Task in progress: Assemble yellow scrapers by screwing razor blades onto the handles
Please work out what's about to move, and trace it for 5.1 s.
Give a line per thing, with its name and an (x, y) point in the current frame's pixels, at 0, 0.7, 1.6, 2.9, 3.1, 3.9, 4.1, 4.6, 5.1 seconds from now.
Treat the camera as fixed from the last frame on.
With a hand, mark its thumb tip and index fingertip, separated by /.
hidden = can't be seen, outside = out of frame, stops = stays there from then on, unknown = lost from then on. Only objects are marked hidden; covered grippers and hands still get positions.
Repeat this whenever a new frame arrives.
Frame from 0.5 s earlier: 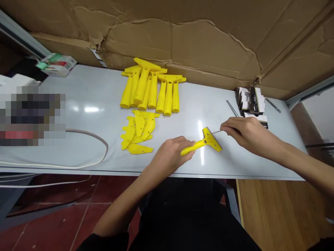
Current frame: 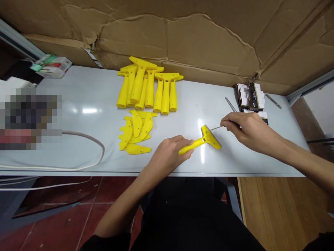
steel razor blade: (214, 136) (213, 135) (214, 135) (214, 135) (214, 135) (215, 141) (215, 143) (215, 147) (212, 154)
left hand: (190, 150)/(193, 144) (190, 150)/(193, 144) (191, 149)/(193, 146) (191, 149)/(192, 145) (191, 149)/(193, 145) (191, 150)/(192, 144) (191, 149)/(192, 145) (189, 145)/(190, 141) (187, 136)/(191, 137)
right hand: (223, 122)/(221, 128) (224, 123)/(221, 129) (212, 123)/(213, 122) (225, 118)/(227, 123) (222, 119)/(222, 124) (209, 132)/(206, 134) (210, 130)/(210, 133) (212, 135)/(211, 136) (218, 139)/(210, 139)

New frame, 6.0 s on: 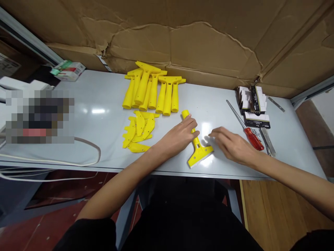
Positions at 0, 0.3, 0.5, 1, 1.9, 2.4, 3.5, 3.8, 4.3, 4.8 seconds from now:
small screwdriver: hidden (241, 142) (226, 145) (223, 148) (226, 133) (225, 126) (220, 123) (221, 124) (228, 124) (231, 137)
steel razor blade: (202, 160) (202, 160) (203, 159) (202, 159) (212, 148) (216, 141) (218, 138) stops
left hand: (194, 134)/(195, 136) (193, 133)/(195, 135) (192, 133)/(195, 135) (192, 133)/(194, 134) (189, 132)/(198, 125) (188, 132)/(199, 125) (202, 143)/(209, 137) (201, 143)/(208, 138) (199, 142)/(208, 137) (198, 142)/(209, 138)
right hand: (221, 140)/(210, 136) (252, 134)/(240, 135) (243, 138)/(235, 142) (233, 144)/(224, 145) (224, 134)/(221, 132) (224, 123)/(228, 128) (218, 124)/(214, 122) (218, 125)/(217, 125) (225, 121)/(226, 127) (230, 133)/(229, 138)

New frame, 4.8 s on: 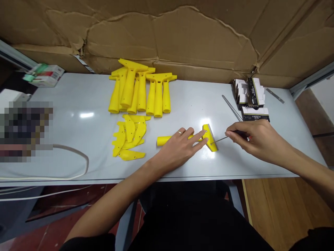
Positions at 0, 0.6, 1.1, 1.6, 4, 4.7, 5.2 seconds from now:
small screwdriver: (229, 137) (227, 139) (220, 144) (224, 140) (226, 126) (228, 139) (222, 141)
right hand: (226, 133)/(226, 138) (225, 138)/(233, 143) (235, 144)/(231, 153) (236, 141)/(235, 149) (235, 128)/(228, 128) (236, 139)/(225, 140) (219, 143)/(221, 142)

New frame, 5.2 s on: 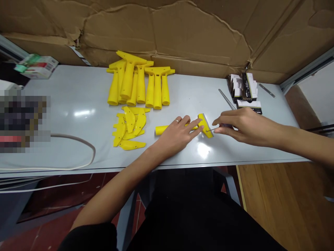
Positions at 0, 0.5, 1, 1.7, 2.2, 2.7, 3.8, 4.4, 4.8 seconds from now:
yellow scraper handle: (185, 128) (186, 129) (186, 128) (185, 123) (185, 116) (173, 117) (173, 117) (179, 116) (177, 118)
small screwdriver: (219, 128) (218, 124) (220, 124) (227, 110) (221, 109) stops
left hand: (189, 131)/(202, 127) (190, 131)/(201, 126) (190, 131)/(201, 127) (186, 126)/(200, 120) (180, 119)/(194, 110) (180, 116)/(189, 117) (183, 116)/(193, 115) (181, 116)/(192, 108) (179, 117)/(191, 108)
right hand: (216, 129)/(219, 129) (218, 124)/(213, 120) (218, 121)/(217, 120) (233, 115)/(224, 110) (223, 124)/(216, 118) (205, 123)/(193, 119) (204, 124)/(198, 120) (201, 122)/(205, 109) (204, 118)/(204, 117)

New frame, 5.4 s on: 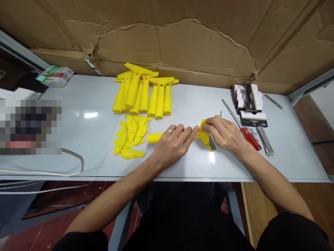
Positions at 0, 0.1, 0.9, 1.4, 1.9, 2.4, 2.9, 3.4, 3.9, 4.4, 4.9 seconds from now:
yellow scraper handle: (180, 135) (181, 138) (149, 91) (152, 90) stops
yellow blade cover plate: (207, 143) (207, 143) (207, 143) (207, 143) (206, 142) (207, 144) (199, 130) (188, 116) (189, 118) (190, 118) (121, 142)
steel razor blade: (212, 144) (212, 144) (212, 144) (212, 144) (211, 136) (209, 133) (211, 135) (207, 134) stops
left hand: (190, 134)/(197, 127) (193, 135)/(199, 128) (162, 72)/(153, 82) (171, 72)/(159, 78) (198, 138)/(196, 140) (199, 143)/(201, 143) (193, 125)/(198, 124) (183, 119)/(190, 112) (185, 120)/(192, 115) (185, 119)/(191, 114) (121, 149)/(116, 135)
right hand: (206, 128)/(205, 129) (208, 130)/(207, 131) (244, 109)/(243, 106) (256, 131)/(255, 128) (214, 136)/(212, 136) (214, 136)/(210, 135) (213, 132)/(212, 129) (204, 147)/(203, 146) (199, 143)/(193, 141) (200, 147)/(200, 149) (270, 130)/(269, 129)

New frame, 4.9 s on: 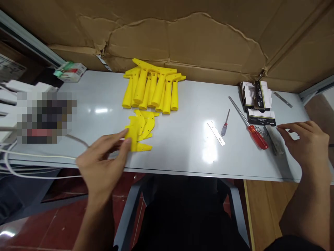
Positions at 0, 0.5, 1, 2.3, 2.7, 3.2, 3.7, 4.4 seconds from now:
small screwdriver: (225, 124) (225, 124) (225, 124) (225, 124) (225, 124) (225, 124) (225, 124) (201, 113)
yellow blade cover plate: (133, 135) (140, 142) (146, 147) (148, 145) stops
steel razor blade: (216, 133) (216, 133) (214, 137) (275, 138) (275, 137) (276, 139) (275, 136) hidden
left hand: (133, 141)/(128, 128) (131, 157)/(137, 147) (139, 154)/(145, 151) (191, 159)/(192, 161) (190, 159)/(192, 161) (189, 158)/(191, 160) (202, 150)/(204, 148) (198, 123)/(203, 116)
right hand: (279, 129)/(278, 128) (264, 138)/(257, 131) (217, 141)/(212, 134) (272, 136)/(272, 130) (272, 136)/(270, 131) (271, 138)/(271, 132) (276, 136)/(276, 130) (252, 133)/(249, 131)

